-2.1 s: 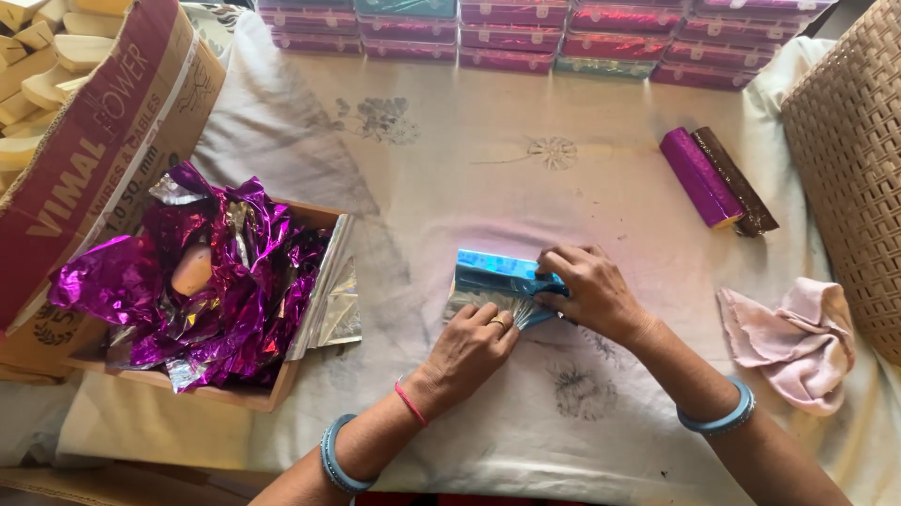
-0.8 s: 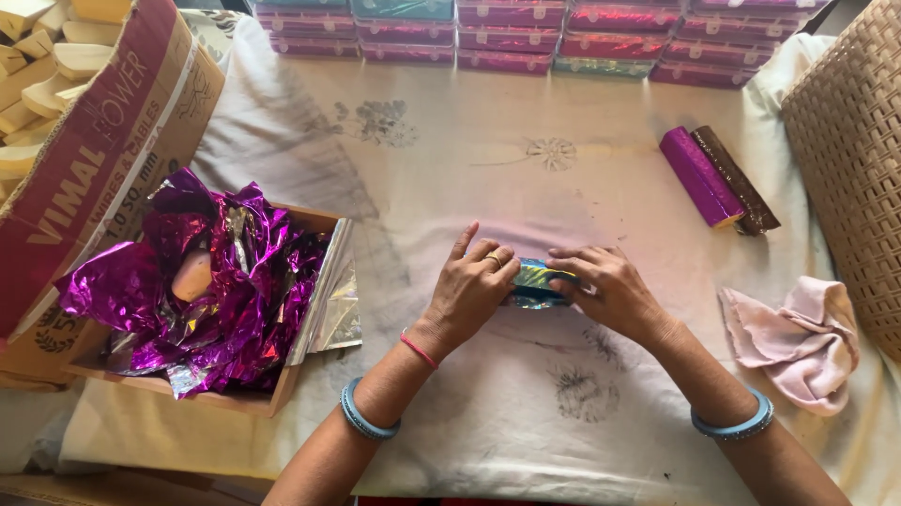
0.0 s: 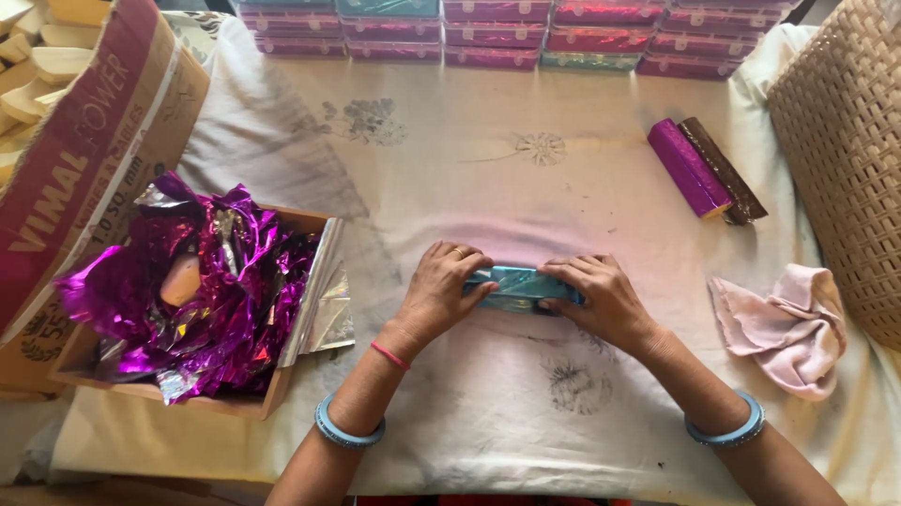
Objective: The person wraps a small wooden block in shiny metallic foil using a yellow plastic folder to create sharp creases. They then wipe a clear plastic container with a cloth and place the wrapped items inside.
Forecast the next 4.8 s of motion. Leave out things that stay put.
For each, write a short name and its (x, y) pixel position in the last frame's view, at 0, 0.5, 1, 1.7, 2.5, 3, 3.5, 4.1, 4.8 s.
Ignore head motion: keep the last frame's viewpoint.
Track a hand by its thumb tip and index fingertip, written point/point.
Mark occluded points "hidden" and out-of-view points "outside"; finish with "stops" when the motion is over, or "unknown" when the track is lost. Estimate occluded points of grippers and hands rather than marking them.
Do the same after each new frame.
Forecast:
blue foil-wrapped block: (512, 284) (516, 292) (511, 301) (594, 218) (652, 184) stops
left hand: (492, 287)/(488, 265) (487, 310)/(486, 284) (480, 317)/(478, 287) (468, 311)/(462, 259) (466, 310)/(462, 266) stops
right hand: (542, 302)/(542, 267) (548, 308)/(540, 272) (555, 321)/(547, 286) (619, 258)/(632, 221) (656, 221)/(701, 187) (657, 222)/(697, 207) (665, 212)/(696, 206) (657, 217)/(697, 191) (685, 232)/(720, 209)

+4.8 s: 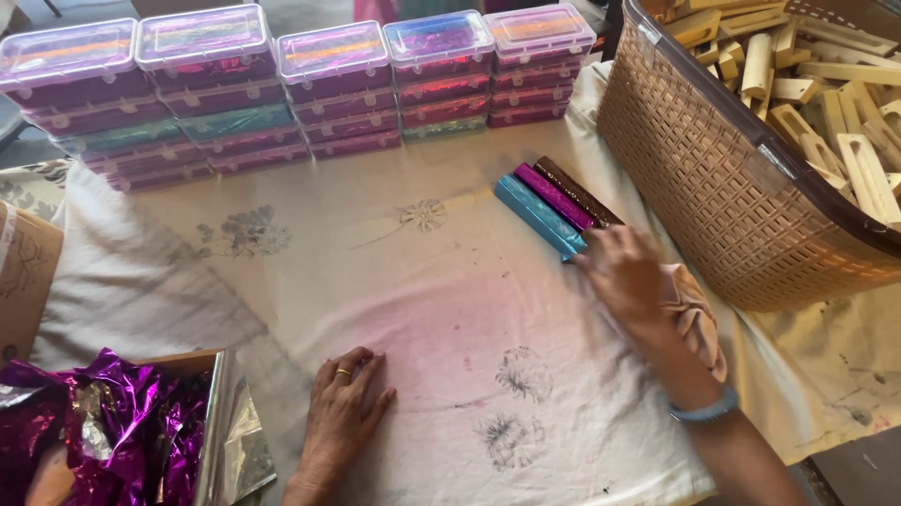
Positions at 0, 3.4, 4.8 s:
pale pink cloth: (688, 318) (511, 301) (404, 259)
right hand: (572, 260)/(594, 233) (514, 333)/(503, 298) (405, 282)/(400, 254)

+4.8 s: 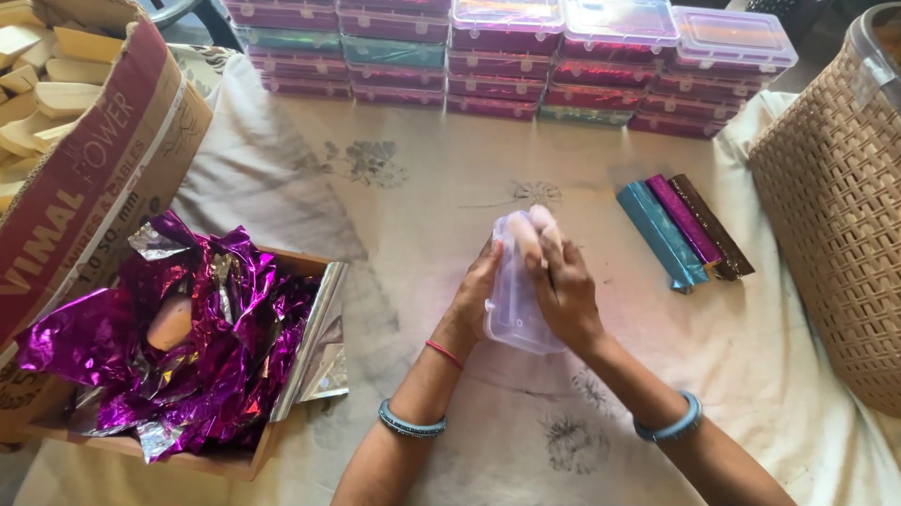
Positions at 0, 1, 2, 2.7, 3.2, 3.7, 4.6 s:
pale pink cloth: (536, 235) (550, 284) (594, 287) (655, 256) (522, 229) (526, 288) (565, 295)
clear plastic container: (518, 288) (521, 291) (545, 296) (544, 276) (531, 274) (539, 273) (534, 281)
left hand: (498, 240)/(522, 226) (499, 245)/(519, 232) (530, 254)/(545, 233) (507, 252)/(493, 203) (478, 231)/(476, 203) (486, 233)/(484, 205) (493, 241)/(481, 212)
right hand: (536, 258)/(537, 228) (550, 313)/(553, 277) (592, 275)/(593, 260) (669, 250)/(679, 229) (505, 250)/(520, 217) (529, 313)/(509, 294) (537, 315)/(518, 298)

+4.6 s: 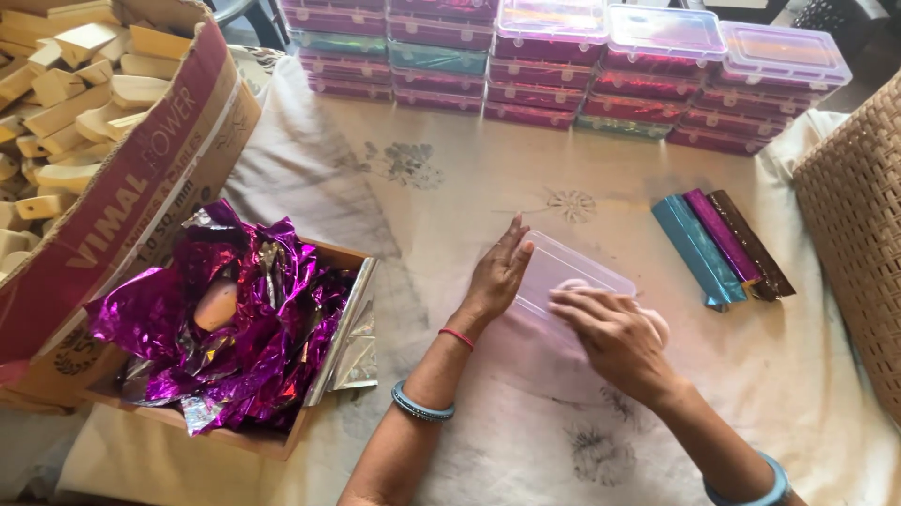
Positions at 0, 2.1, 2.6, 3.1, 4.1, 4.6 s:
pale pink cloth: (598, 302) (698, 309) (704, 338) (662, 325) (615, 291) (562, 334)
clear plastic container: (567, 285) (557, 295) (566, 320) (564, 313) (561, 314) (569, 312)

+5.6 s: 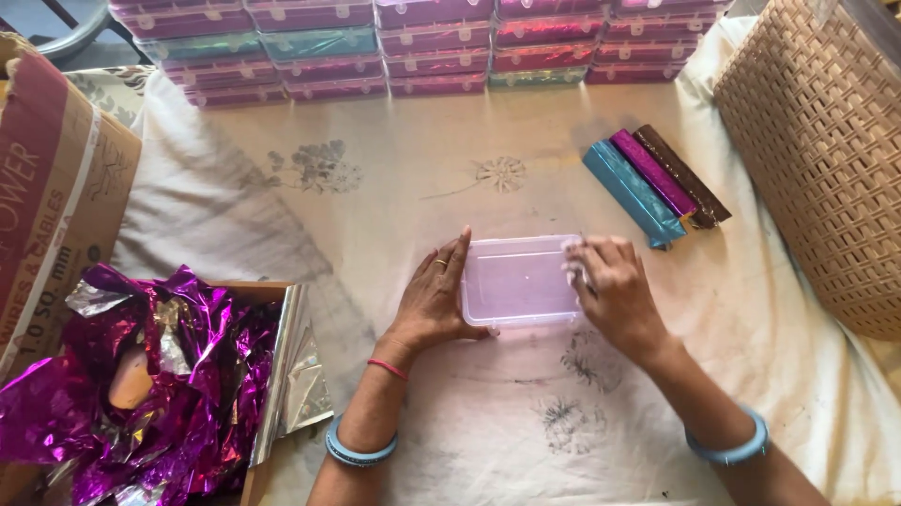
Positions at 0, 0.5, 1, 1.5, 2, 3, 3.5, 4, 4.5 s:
pale pink cloth: (577, 261) (507, 313) (551, 238) (517, 262) (473, 300) (576, 215) (577, 261) (557, 225) (576, 213)
clear plastic container: (525, 281) (520, 260) (504, 225) (511, 240) (507, 234) (518, 253) (535, 259) (519, 268) (513, 251)
left hand: (490, 338)/(463, 227) (483, 302)/(455, 225) (488, 275)/(456, 235) (485, 281)/(462, 242) (480, 278)/(464, 250) (500, 300)/(484, 250) (535, 328)/(514, 244) (529, 307)/(518, 254) (526, 298)/(501, 246)
right hand: (567, 275)/(568, 261) (521, 316)/(504, 305) (550, 244)/(547, 228) (514, 275)/(512, 259) (479, 309)/(476, 299) (579, 231)/(581, 195) (526, 284)/(553, 252) (557, 266)/(555, 243) (583, 230)/(578, 217)

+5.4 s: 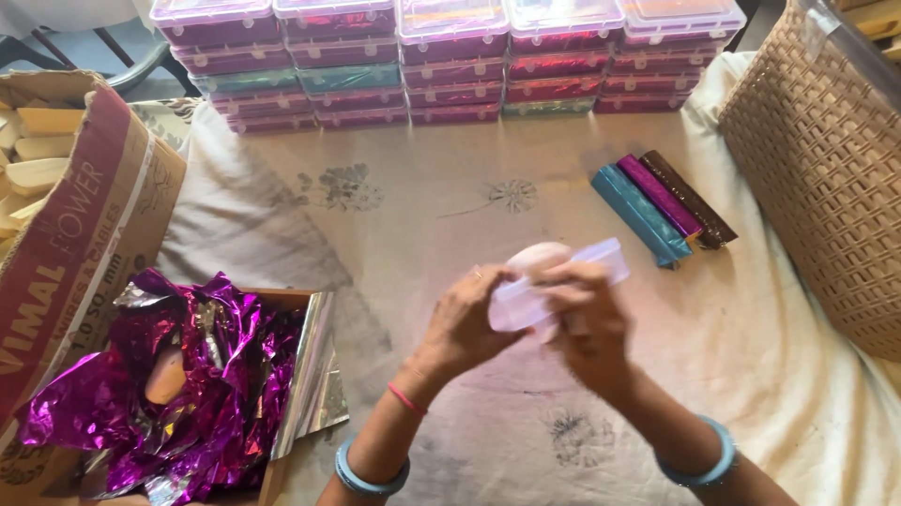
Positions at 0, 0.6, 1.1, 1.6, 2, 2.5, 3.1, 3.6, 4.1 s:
pale pink cloth: (542, 267) (560, 241) (519, 236) (538, 224) (503, 269) (577, 232) (543, 230) (475, 259) (560, 226)
clear plastic container: (556, 287) (527, 286) (509, 276) (507, 271) (509, 266) (508, 257) (508, 269) (517, 267) (507, 267)
left hand: (527, 320)/(513, 274) (524, 315)/(505, 273) (464, 274)/(466, 253) (457, 274)/(468, 260) (453, 271)/(462, 257) (493, 299)/(472, 251) (509, 329)/(442, 248) stops
right hand: (548, 306)/(543, 292) (564, 257)/(556, 240) (519, 279)/(510, 252) (532, 252)/(518, 225) (512, 296)/(503, 271) (577, 225)/(572, 212) (557, 236)/(554, 217) (469, 281)/(459, 259) (559, 250)/(555, 232)

